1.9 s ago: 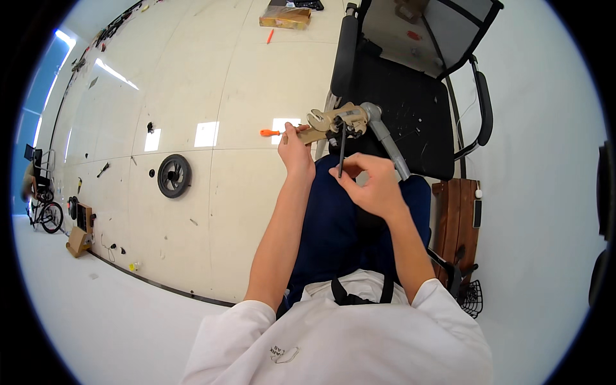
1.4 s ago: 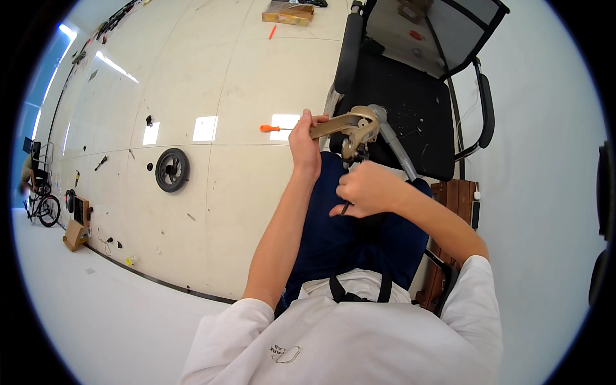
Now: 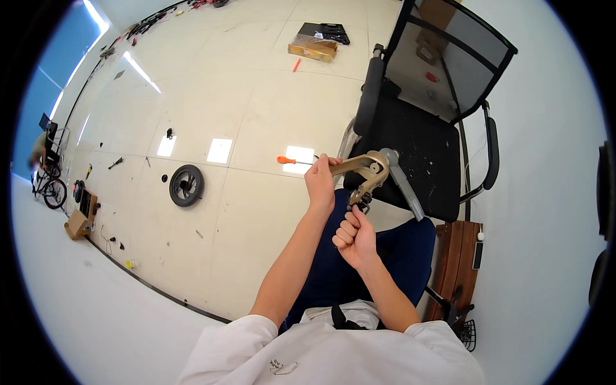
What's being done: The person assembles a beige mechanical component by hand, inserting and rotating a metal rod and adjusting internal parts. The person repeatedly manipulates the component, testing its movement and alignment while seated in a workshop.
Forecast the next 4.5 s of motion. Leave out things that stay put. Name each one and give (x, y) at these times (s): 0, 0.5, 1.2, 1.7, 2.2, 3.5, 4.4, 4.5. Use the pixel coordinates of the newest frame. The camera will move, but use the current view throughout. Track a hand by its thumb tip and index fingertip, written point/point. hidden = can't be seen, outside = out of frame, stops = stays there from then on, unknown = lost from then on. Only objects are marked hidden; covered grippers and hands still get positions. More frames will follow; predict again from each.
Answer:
black L-shaped hex key: (352, 214) (365, 210) (365, 222) (366, 218) (353, 230) (347, 227) (375, 204) (376, 196)
right hand: (356, 204)/(359, 226) (366, 202)/(367, 223) (362, 227)/(358, 218) (357, 235)/(357, 222) (353, 229)/(350, 184) (354, 232)/(365, 216) (375, 206)/(374, 201) (385, 184)/(386, 179)

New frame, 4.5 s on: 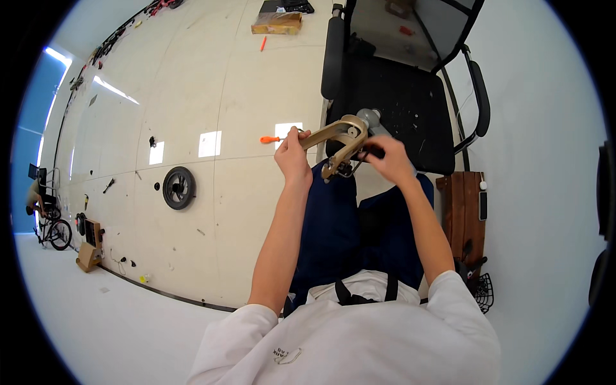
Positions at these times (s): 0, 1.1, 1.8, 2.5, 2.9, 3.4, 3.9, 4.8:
beige wheel fork with grey stem: (348, 133) (349, 136) (351, 132) (371, 127) (363, 136) (356, 139) stops
black L-shaped hex key: (361, 161) (356, 180) (353, 169) (410, 110) (406, 100) (396, 121) (390, 147) (396, 189)
left hand: (291, 129)/(303, 136) (304, 130)/(316, 136) (302, 127)/(312, 135) (361, 123)/(353, 106) (343, 111)/(343, 128) (326, 119)/(331, 136) (326, 118)/(331, 136) (319, 116)/(327, 135)
right hand: (368, 148)/(368, 141) (364, 170)/(357, 172) (350, 171)/(352, 170) (404, 134)/(398, 129) (406, 126)/(398, 119) (394, 144)/(388, 133) (393, 166)/(386, 155) (397, 164)/(390, 156)

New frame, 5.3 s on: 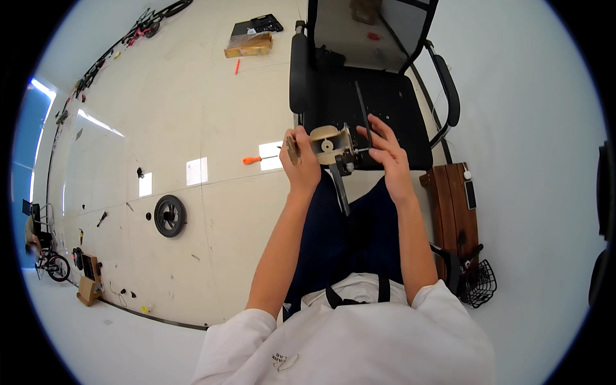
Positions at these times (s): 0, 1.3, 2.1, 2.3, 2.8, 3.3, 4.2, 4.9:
beige wheel fork with grey stem: (328, 146) (338, 145) (326, 148) (328, 148) (325, 150) (322, 148) (327, 147) (346, 151)
black L-shaped hex key: (365, 118) (371, 191) (366, 131) (364, 127) (362, 161) (356, 126) (375, 135) (379, 129)
left hand: (300, 129)/(306, 147) (301, 121)/(306, 131) (301, 130)/(309, 144) (299, 130)/(306, 146) (292, 130)/(300, 147) (287, 127)/(296, 145) (299, 126)/(306, 145) (313, 124)/(314, 137)
right hand: (376, 157)/(359, 134) (358, 214)/(358, 178) (379, 160)/(360, 140) (371, 146)/(356, 137) (367, 171)/(363, 153) (367, 158)/(352, 140) (359, 143)/(356, 123) (371, 118)/(364, 113)

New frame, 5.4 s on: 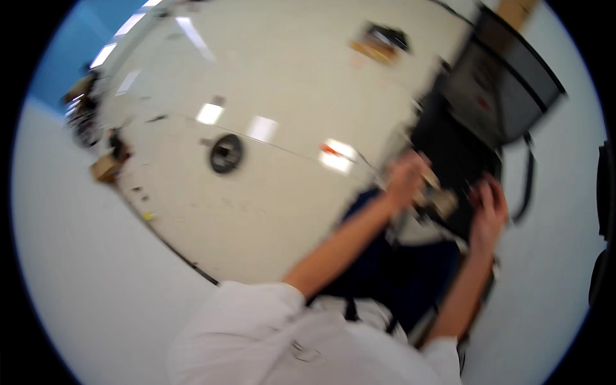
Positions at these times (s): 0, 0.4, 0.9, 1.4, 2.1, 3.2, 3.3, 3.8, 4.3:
beige wheel fork with grey stem: (435, 198) (426, 185) (428, 184) (427, 184) (425, 183) (426, 182) (427, 183) (432, 189) (440, 187)
black L-shaped hex key: (470, 195) (445, 238) (468, 190) (443, 233) (435, 233) (448, 232) (456, 210) (443, 226) (458, 215)
left hand: (422, 164)/(421, 172) (416, 150)/(412, 165) (418, 150)/(413, 168) (416, 149)/(411, 166) (414, 146)/(410, 166) (413, 148)/(410, 166) (415, 150)/(410, 168) (414, 158)/(415, 167) (428, 154)/(422, 166)
right hand: (484, 184)/(484, 175) (426, 268)/(432, 257) (470, 200)/(466, 175) (440, 251)/(431, 233) (422, 258)/(436, 235) (441, 242)/(427, 231) (460, 215)/(457, 186) (449, 212)/(434, 222) (472, 237)/(455, 217)

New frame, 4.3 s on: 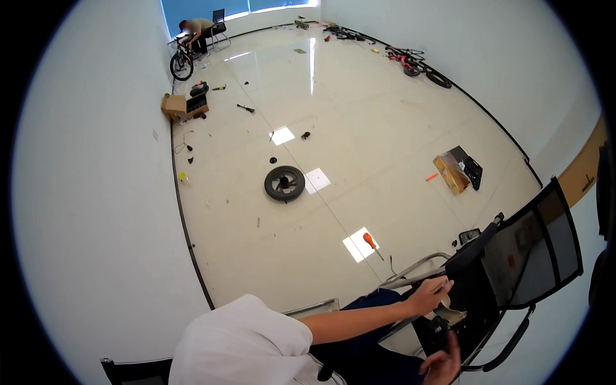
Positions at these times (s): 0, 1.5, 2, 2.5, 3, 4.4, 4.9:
beige wheel fork with grey stem: (446, 313) (439, 303) (439, 304) (439, 305) (440, 305) (438, 298) (440, 308)
black L-shaped hex key: (450, 337) (433, 347) (428, 344) (424, 347) (470, 319) (447, 332) (436, 354)
left hand: (451, 283)/(441, 291) (445, 275)/(433, 286) (446, 277)/(434, 287) (448, 278)/(436, 288) (449, 277)/(436, 289) (442, 266)/(431, 277) (447, 285)/(434, 293)
right hand: (453, 356)/(447, 338) (410, 368)/(412, 344) (426, 349)/(406, 347) (434, 350)/(410, 344) (459, 340)/(457, 319) (436, 341)/(449, 326) (444, 342)/(433, 336)

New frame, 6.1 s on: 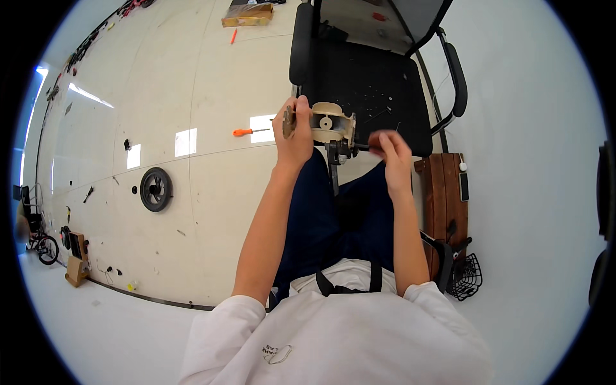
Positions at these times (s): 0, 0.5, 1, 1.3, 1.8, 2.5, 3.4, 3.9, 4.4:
black L-shaped hex key: (370, 147) (375, 178) (361, 145) (369, 126) (357, 145) (361, 132) (361, 132) (358, 148) (355, 165)
left hand: (302, 99)/(304, 119) (305, 100)/(307, 119) (295, 97)/(299, 116) stops
right hand: (384, 133)/(372, 136) (389, 147)/(365, 148) (373, 149)/(355, 144) (388, 134)/(356, 128) (375, 149)/(353, 149) (381, 155)/(357, 143) (371, 168)/(368, 147) (378, 198)/(363, 166) (366, 164)/(346, 172)

